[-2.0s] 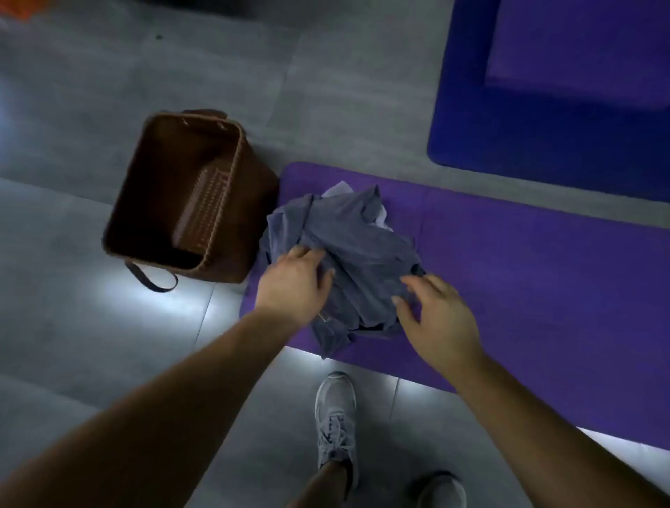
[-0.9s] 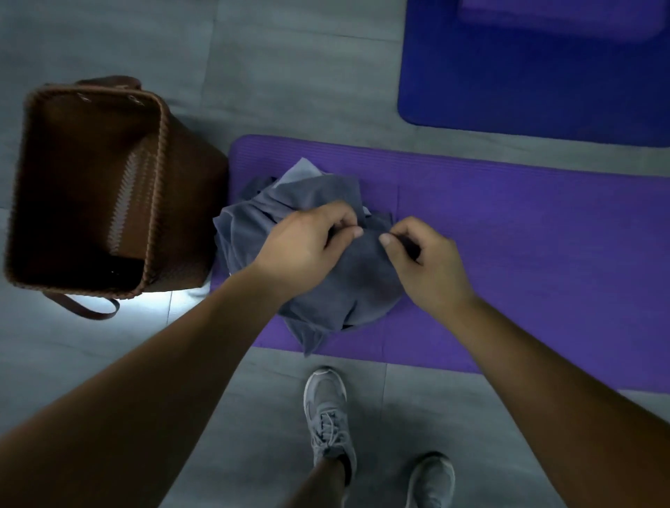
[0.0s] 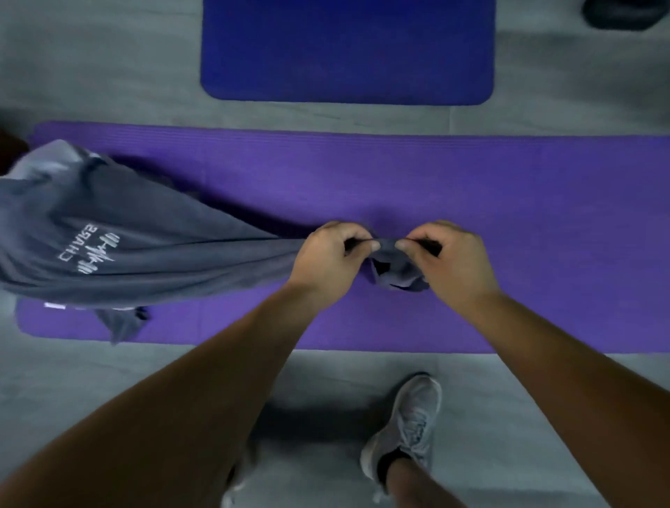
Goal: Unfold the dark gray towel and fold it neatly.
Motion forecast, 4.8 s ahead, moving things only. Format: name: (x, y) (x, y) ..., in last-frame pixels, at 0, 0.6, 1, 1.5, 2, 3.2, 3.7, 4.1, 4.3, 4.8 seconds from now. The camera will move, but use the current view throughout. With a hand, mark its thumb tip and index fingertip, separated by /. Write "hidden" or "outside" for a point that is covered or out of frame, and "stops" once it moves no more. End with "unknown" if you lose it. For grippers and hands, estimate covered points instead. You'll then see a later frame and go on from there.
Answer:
dark gray towel with white logo: (167, 246) (346, 237) (364, 233) (394, 261) (420, 245) (449, 224) (450, 223) (468, 231) (467, 226) (482, 226)
left hand: (374, 242)/(371, 247) (441, 237)/(434, 234) (457, 265)/(449, 254) (445, 235)/(445, 235) (465, 151)/(463, 160) (550, 215)/(533, 193) (548, 202)/(529, 183) (560, 225)/(544, 201) (558, 211)/(541, 188) (566, 245)/(548, 219)
right hand: (402, 242)/(407, 247) (470, 243)/(471, 243) (465, 243)/(467, 247) (450, 247)/(454, 250) (542, 200)/(555, 212) (563, 223)/(558, 233) (578, 212)/(580, 219) (592, 240)/(573, 241) (600, 235)/(586, 232) (593, 244)/(596, 252)

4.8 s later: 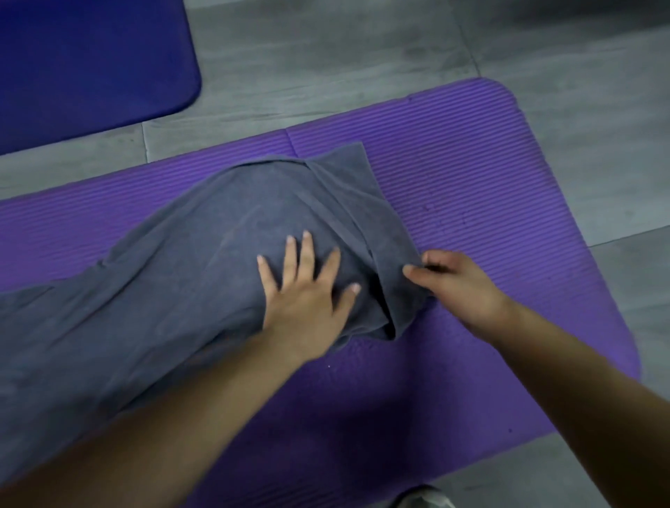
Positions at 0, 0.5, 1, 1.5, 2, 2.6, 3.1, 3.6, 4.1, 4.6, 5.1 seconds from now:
dark gray towel with white logo: (157, 309) (162, 316) (163, 331) (156, 295) (207, 324) (188, 290) (171, 293) (176, 305) (185, 311) (146, 332) (201, 325)
left hand: (354, 285)/(334, 245) (348, 289)/(331, 250) (358, 312)/(337, 266) (297, 227)/(279, 204) (259, 196)/(255, 183) (385, 216)/(382, 224) (394, 219)/(369, 209) (393, 295)/(379, 251) (415, 304)/(388, 256) (308, 282)/(288, 248) (18, 331)/(12, 309)
right hand: (404, 267)/(411, 280) (411, 300)/(422, 315) (416, 324)/(438, 337) (407, 223)/(413, 227) (364, 148)/(372, 150) (403, 242)/(419, 255) (389, 272)/(390, 270) (421, 313)/(441, 328) (445, 322)/(476, 326) (394, 314)/(397, 300) (80, 261)/(78, 251)

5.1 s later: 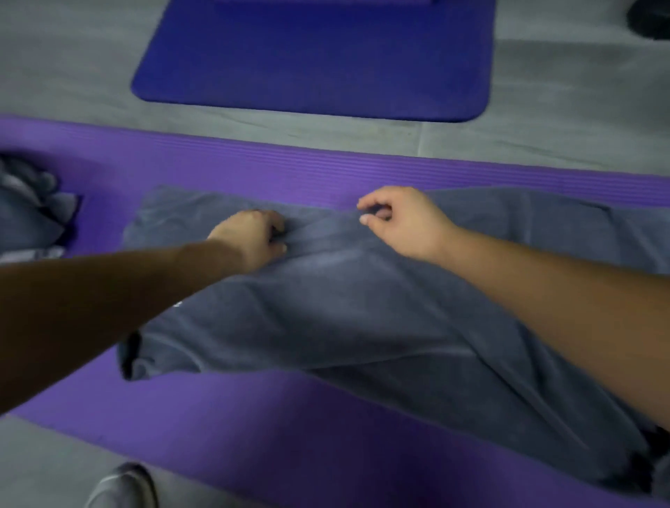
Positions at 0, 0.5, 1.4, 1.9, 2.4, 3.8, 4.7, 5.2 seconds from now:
dark gray towel with white logo: (419, 314) (349, 307) (313, 303) (294, 296) (305, 283) (341, 310) (294, 287) (235, 313)
left hand: (282, 250)/(279, 230) (234, 240)/(230, 235) (181, 212)/(172, 185) (171, 196)/(154, 164) (153, 338)/(119, 319) (100, 349)/(92, 349) (102, 258)/(88, 260) (87, 318)/(64, 327)
right hand: (364, 218)/(359, 208) (277, 240)/(282, 228) (259, 202)/(267, 198) (230, 198)/(242, 190) (182, 347)/(204, 344) (267, 416)/(276, 421) (194, 273)/(220, 241) (129, 183)/(140, 169)

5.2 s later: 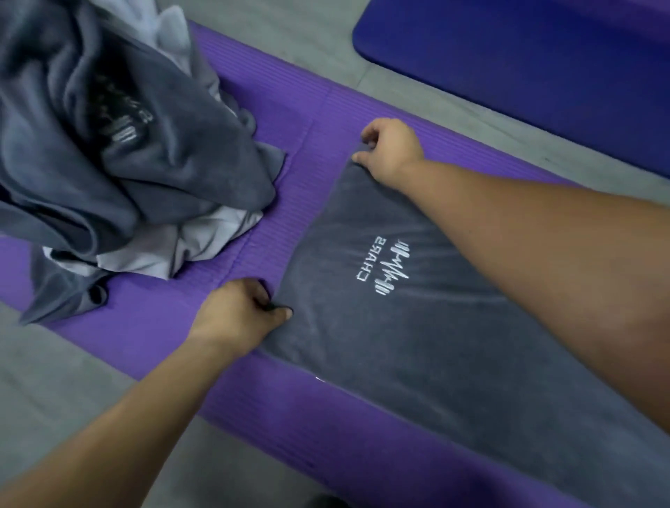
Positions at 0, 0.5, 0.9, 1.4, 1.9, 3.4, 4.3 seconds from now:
dark gray towel with white logo: (513, 361) (510, 338) (530, 331) outside outside outside outside
left hand: (290, 309)/(263, 314) (272, 318)/(259, 330) (283, 320)/(289, 317) outside outside outside (630, 354)/(610, 351)
right hand: (352, 156)/(362, 143) (365, 153)/(367, 147) (389, 93)/(403, 109) outside outside outside (648, 244)/(669, 255)

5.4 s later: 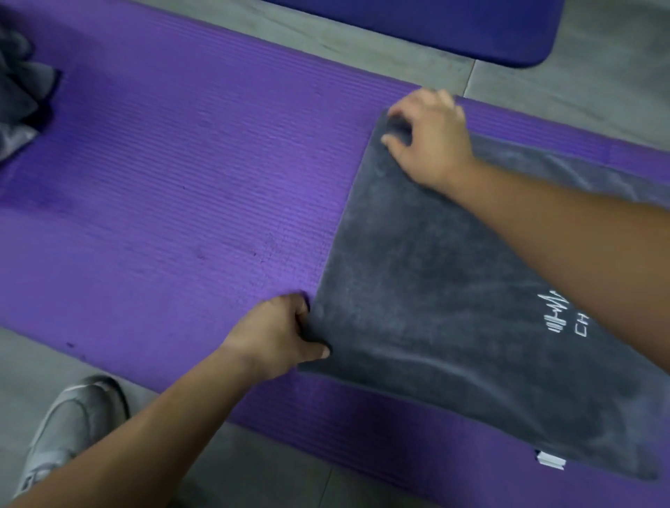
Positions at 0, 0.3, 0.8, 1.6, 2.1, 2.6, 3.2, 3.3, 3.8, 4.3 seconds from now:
dark gray towel with white logo: (482, 299) (484, 295) (520, 284) (605, 307) (599, 309) (566, 298) (589, 313) (578, 311) (455, 269) (452, 289)
left hand: (327, 350)/(303, 330) (319, 355)/(306, 350) (401, 395)/(402, 391) outside outside (640, 364)/(616, 364) (526, 267)/(511, 282) (509, 263)/(494, 277) (385, 223)/(371, 232) (427, 318)/(438, 361)
right hand: (385, 139)/(390, 120) (390, 107)/(399, 103) (420, 75)/(423, 79) outside outside outside (656, 287)/(662, 294) (642, 284)/(658, 282) (515, 280)/(528, 284) (483, 214)/(484, 208)

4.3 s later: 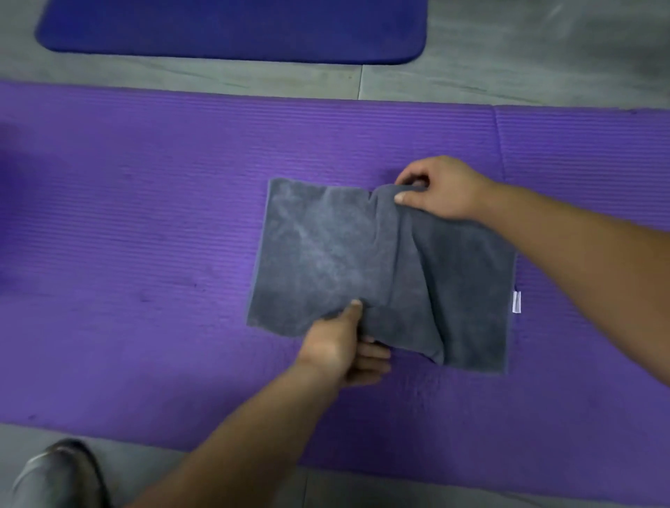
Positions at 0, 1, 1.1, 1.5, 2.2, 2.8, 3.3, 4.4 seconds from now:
dark gray towel with white logo: (382, 272) (389, 275) (391, 269) (383, 260) (388, 262) (389, 261) (392, 226) (389, 215)
left hand: (362, 304)/(379, 342) (297, 215)/(276, 230) (285, 213)/(260, 227) (356, 243)/(347, 204) (320, 270)/(314, 234) (323, 329)/(316, 320) (331, 191)/(324, 190) (358, 225)/(345, 185)
right hand: (395, 198)/(397, 193) (500, 244)/(510, 249) (523, 229)/(533, 220) (407, 249)/(414, 213) (444, 299)/(452, 261) (443, 344)/(449, 333) (454, 201)/(455, 197) (408, 234)/(408, 194)

